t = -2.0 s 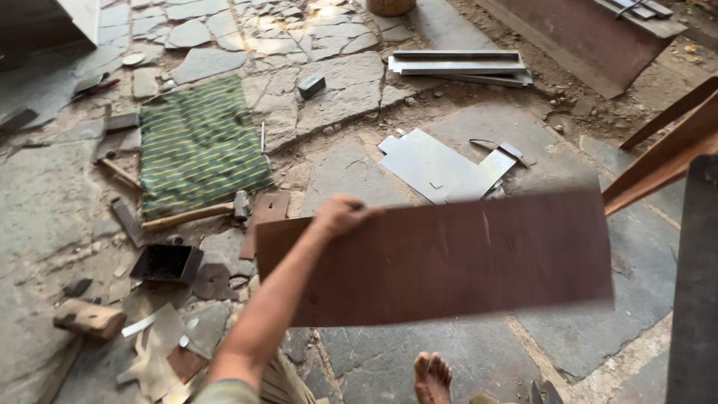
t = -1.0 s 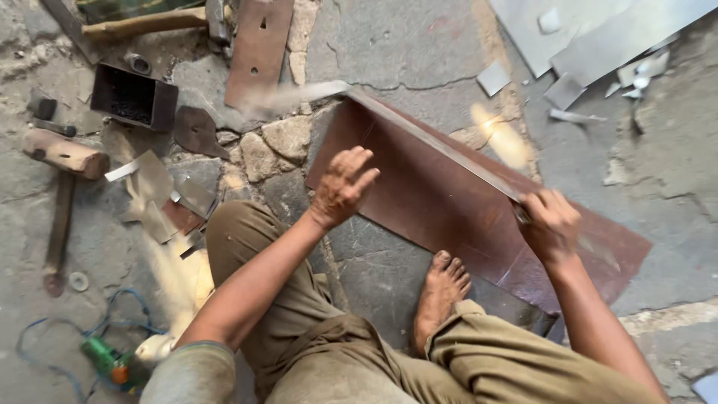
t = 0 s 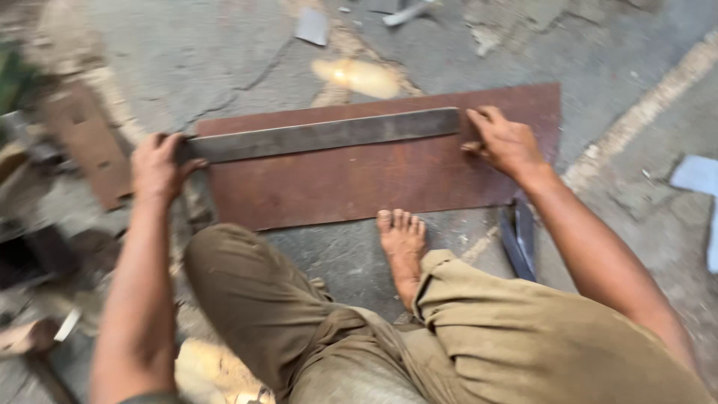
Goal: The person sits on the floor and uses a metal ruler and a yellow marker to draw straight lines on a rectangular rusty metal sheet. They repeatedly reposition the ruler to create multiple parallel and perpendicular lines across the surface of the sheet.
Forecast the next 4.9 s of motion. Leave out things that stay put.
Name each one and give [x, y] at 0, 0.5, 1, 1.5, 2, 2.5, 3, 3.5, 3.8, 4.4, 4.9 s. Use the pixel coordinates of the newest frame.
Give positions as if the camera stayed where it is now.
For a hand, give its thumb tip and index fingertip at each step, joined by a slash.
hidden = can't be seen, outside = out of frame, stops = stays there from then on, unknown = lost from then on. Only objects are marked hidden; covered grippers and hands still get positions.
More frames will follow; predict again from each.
L-shaped steel ruler: [314, 136] [321, 129] [317, 128] [338, 117] [325, 123] [327, 123] [322, 120] [297, 129] [288, 126] [293, 124] [303, 138]
yellow marker tool: [414, 133] [469, 133] [472, 136] [473, 130] [475, 123] [473, 126] [474, 116] [225, 107] [315, 103] [559, 90] [455, 121]
left hand: [203, 165]/[182, 137] [213, 158]/[191, 125] [211, 156]/[182, 124] [221, 148]/[191, 114] [216, 150]/[186, 117] [219, 149]/[189, 117] [313, 132]/[260, 119] [310, 138]/[258, 124] [309, 135]/[260, 124] [305, 133]/[246, 119] [300, 161]/[255, 127]
right hand: [465, 148]/[472, 109] [460, 138]/[463, 105] [458, 137]/[462, 105] [464, 125]/[467, 96] [467, 131]/[471, 96] [464, 133]/[467, 101] [471, 120]/[468, 95] [232, 116]/[223, 101] [214, 118]/[190, 116] [543, 97]/[517, 94] [456, 136]/[457, 102]

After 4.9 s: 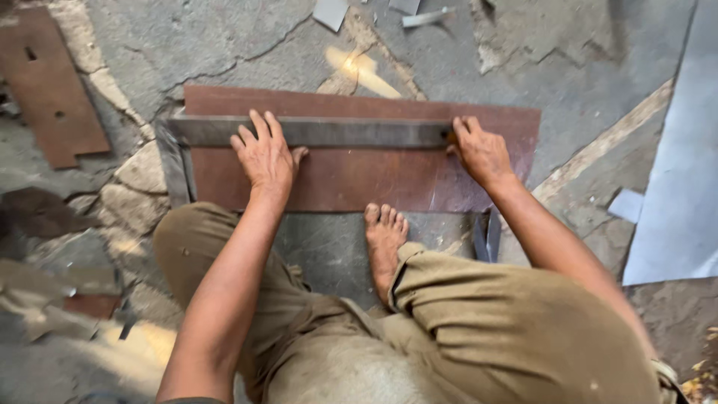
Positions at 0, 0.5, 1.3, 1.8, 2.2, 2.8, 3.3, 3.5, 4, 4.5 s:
rusty rectangular metal sheet: [359, 154] [359, 154] [402, 141] [388, 121] stops
L-shaped steel ruler: [312, 132] [312, 171] [326, 180] [334, 186] [346, 190] [345, 186] [326, 152] [319, 157] [316, 158] [313, 158]
yellow marker tool: [451, 136] [437, 181] [450, 190] [454, 181] [459, 185] [467, 191] [460, 185] [457, 192] [451, 192] [449, 192]
left hand: [303, 154]/[265, 115] [280, 192]/[267, 141] [223, 103]/[203, 102] [204, 163]/[175, 125] [200, 208]/[190, 171] [179, 178]/[186, 162] [174, 142]/[178, 105] [176, 148]/[178, 116] [164, 150]/[159, 116] [168, 149]/[167, 118]
right hand: [450, 150]/[455, 120] [435, 197]/[443, 164] [443, 206]/[455, 178] [443, 190]/[449, 162] [457, 185]/[456, 148] [465, 203]/[472, 180] [456, 194]/[461, 165] [455, 201]/[461, 172] [448, 202]/[455, 173] [449, 204]/[453, 172]

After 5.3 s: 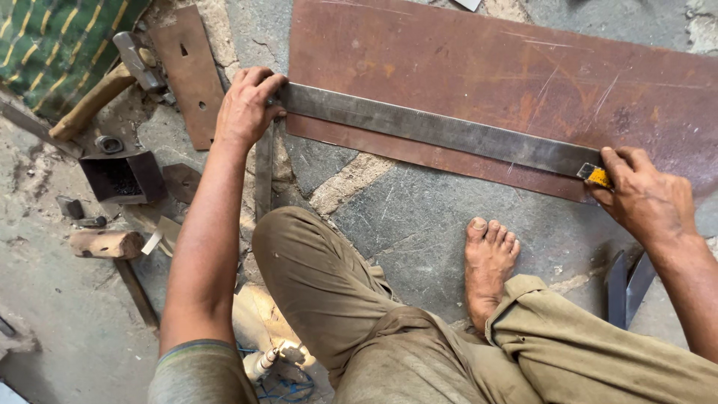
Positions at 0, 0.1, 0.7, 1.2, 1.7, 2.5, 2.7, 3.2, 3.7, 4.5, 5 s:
L-shaped steel ruler: [432, 129] [432, 131] [438, 127] [420, 112] [405, 115] [424, 106] [465, 114] [458, 122] stops
yellow marker tool: [596, 176] [595, 178] [593, 172] [588, 109] [615, 130] [655, 161] [671, 153] [657, 167] [650, 171] [651, 163] [643, 166]
left hand: [283, 114]/[285, 77] [283, 115]/[284, 77] [334, 116]/[300, 75] [433, 124]/[382, 93] [439, 129]/[390, 101] [375, 97]/[340, 53] [327, 117]/[314, 77] stops
right hand: [590, 191]/[606, 150] [588, 192]/[603, 151] [589, 188]/[605, 149] [603, 121]/[597, 106] [331, 80]/[310, 73] [662, 184]/[680, 151] [661, 179]/[690, 137] [653, 190]/[678, 154] [644, 193]/[671, 156] [644, 187]/[668, 149] [636, 189]/[661, 152]

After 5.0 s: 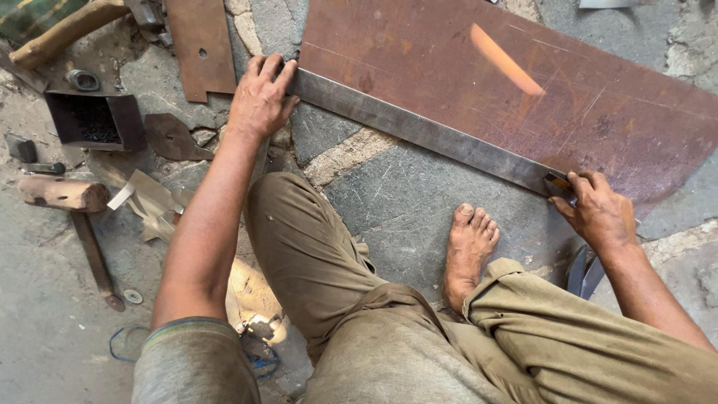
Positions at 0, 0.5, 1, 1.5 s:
L-shaped steel ruler: [417, 130] [418, 127] [392, 117] [385, 109]
yellow marker tool: [559, 184] [564, 177] [392, 67] hidden
left hand: [294, 100]/[292, 61] [297, 96]/[290, 51] [398, 130]/[345, 95] [391, 123]/[340, 87]
right hand: [552, 202]/[572, 174] [559, 195]/[570, 168] [400, 83]/[397, 60] [417, 107]/[384, 89]

